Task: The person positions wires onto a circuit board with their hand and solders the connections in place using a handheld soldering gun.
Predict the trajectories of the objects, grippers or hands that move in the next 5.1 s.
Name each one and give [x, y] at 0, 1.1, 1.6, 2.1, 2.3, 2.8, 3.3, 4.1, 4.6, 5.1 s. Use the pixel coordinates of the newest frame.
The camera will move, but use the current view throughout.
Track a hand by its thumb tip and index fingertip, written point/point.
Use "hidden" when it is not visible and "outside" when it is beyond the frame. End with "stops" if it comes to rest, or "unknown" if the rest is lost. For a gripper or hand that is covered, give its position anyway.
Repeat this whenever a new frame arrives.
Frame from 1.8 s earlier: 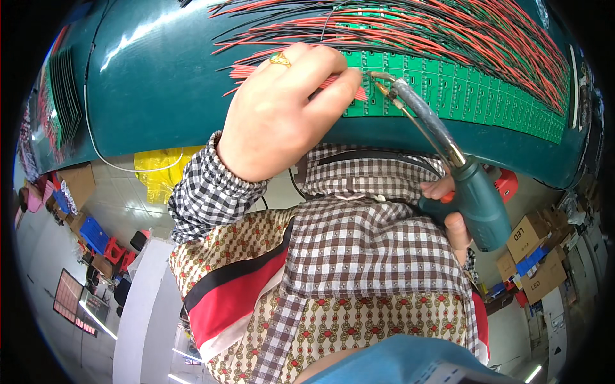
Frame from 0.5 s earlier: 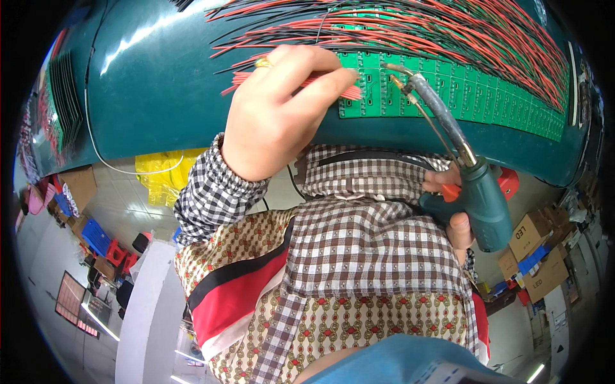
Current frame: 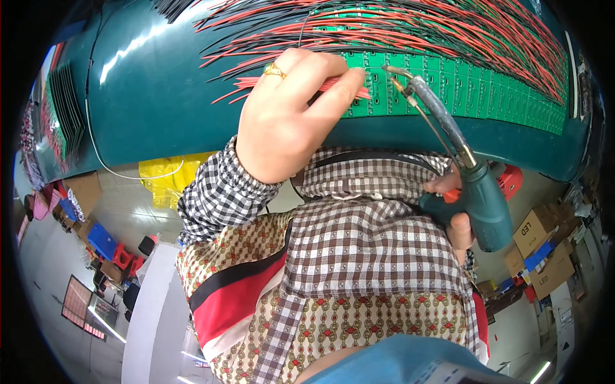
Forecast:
teal soldering gun: [476, 182] [467, 182] [477, 187] [494, 183] [495, 183] [482, 188] [477, 188] [469, 180] [479, 186] [485, 190]
small bunch of red wires: [327, 86] hidden [324, 84] [363, 69] [343, 84] [339, 82] [340, 84] hidden hidden [352, 78]
right hand: [456, 223]/[456, 155] [450, 222]/[443, 164] [456, 227]/[456, 163] [481, 220]/[469, 155] [480, 217]/[470, 156] [463, 227]/[457, 160] [458, 227]/[453, 164] [451, 220]/[446, 163] [461, 225]/[455, 161] [466, 227]/[457, 167]

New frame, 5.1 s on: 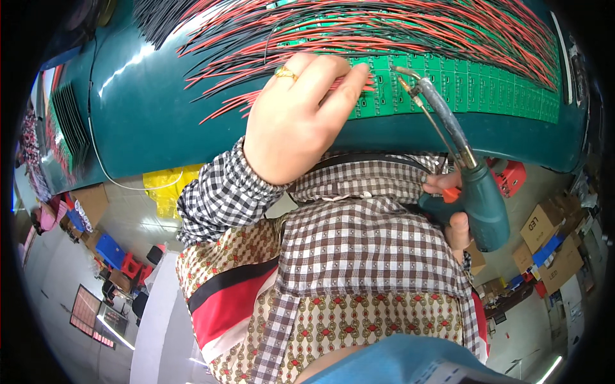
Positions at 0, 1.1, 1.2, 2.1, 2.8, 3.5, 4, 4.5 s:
teal soldering gun: [476, 182] [467, 184] [466, 184] [470, 186] [474, 184] [493, 123] [498, 183] [490, 189]
small bunch of red wires: [336, 85] [338, 90] [338, 91] [339, 91] [341, 89] [272, 91] [312, 86] [347, 86]
left hand: [338, 93]/[365, 68] [340, 99]/[359, 75] [340, 99]/[360, 74] [342, 99]/[360, 76] [343, 97]/[365, 76] [350, 102]/[358, 80] [316, 89]/[343, 68] [346, 94]/[383, 69]
right hand: [456, 219]/[448, 163] [446, 224]/[440, 184] [448, 222]/[437, 185] [444, 228]/[442, 182] [455, 219]/[447, 174] [487, 149]/[474, 109] [484, 215]/[473, 160] [476, 217]/[468, 164]

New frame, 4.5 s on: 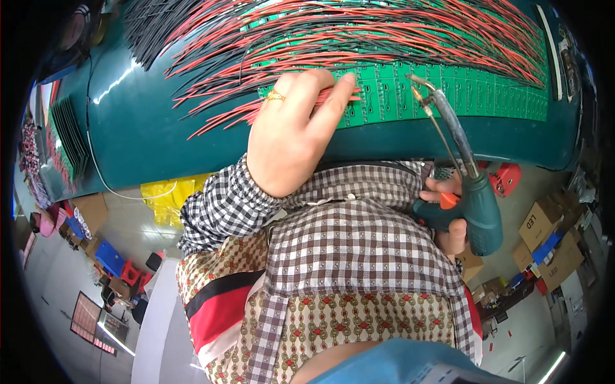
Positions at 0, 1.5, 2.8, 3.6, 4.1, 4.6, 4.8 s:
teal soldering gun: [477, 192] [455, 190] [458, 192] [471, 194] [467, 196] stops
small bunch of red wires: [323, 96] [325, 103] hidden [338, 99] stops
right hand: [460, 221]/[454, 167] [426, 227]/[427, 193] [435, 229]/[430, 190] [446, 227]/[442, 181] [440, 229]/[439, 186] [436, 231]/[439, 189] [435, 231]/[439, 190]

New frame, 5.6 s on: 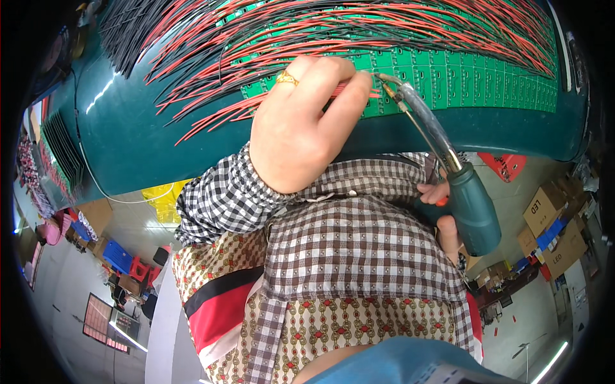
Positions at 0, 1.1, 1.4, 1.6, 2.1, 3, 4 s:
teal soldering gun: [463, 186] [466, 191] [468, 192] [473, 194] [479, 170] [481, 173] [508, 170]
small bunch of red wires: [338, 91] [332, 92] [331, 92] [326, 90] [204, 58] outside hidden
left hand: [343, 93]/[369, 74] [338, 92]/[362, 75] [337, 94]/[362, 74] [333, 93]/[358, 75] [207, 69]/[217, 47] unknown
right hand: [442, 225]/[432, 189] [443, 233]/[434, 179] [445, 237]/[444, 167] [451, 241]/[447, 167] [461, 215]/[449, 150] [468, 211]/[454, 148] [499, 200]/[486, 144]

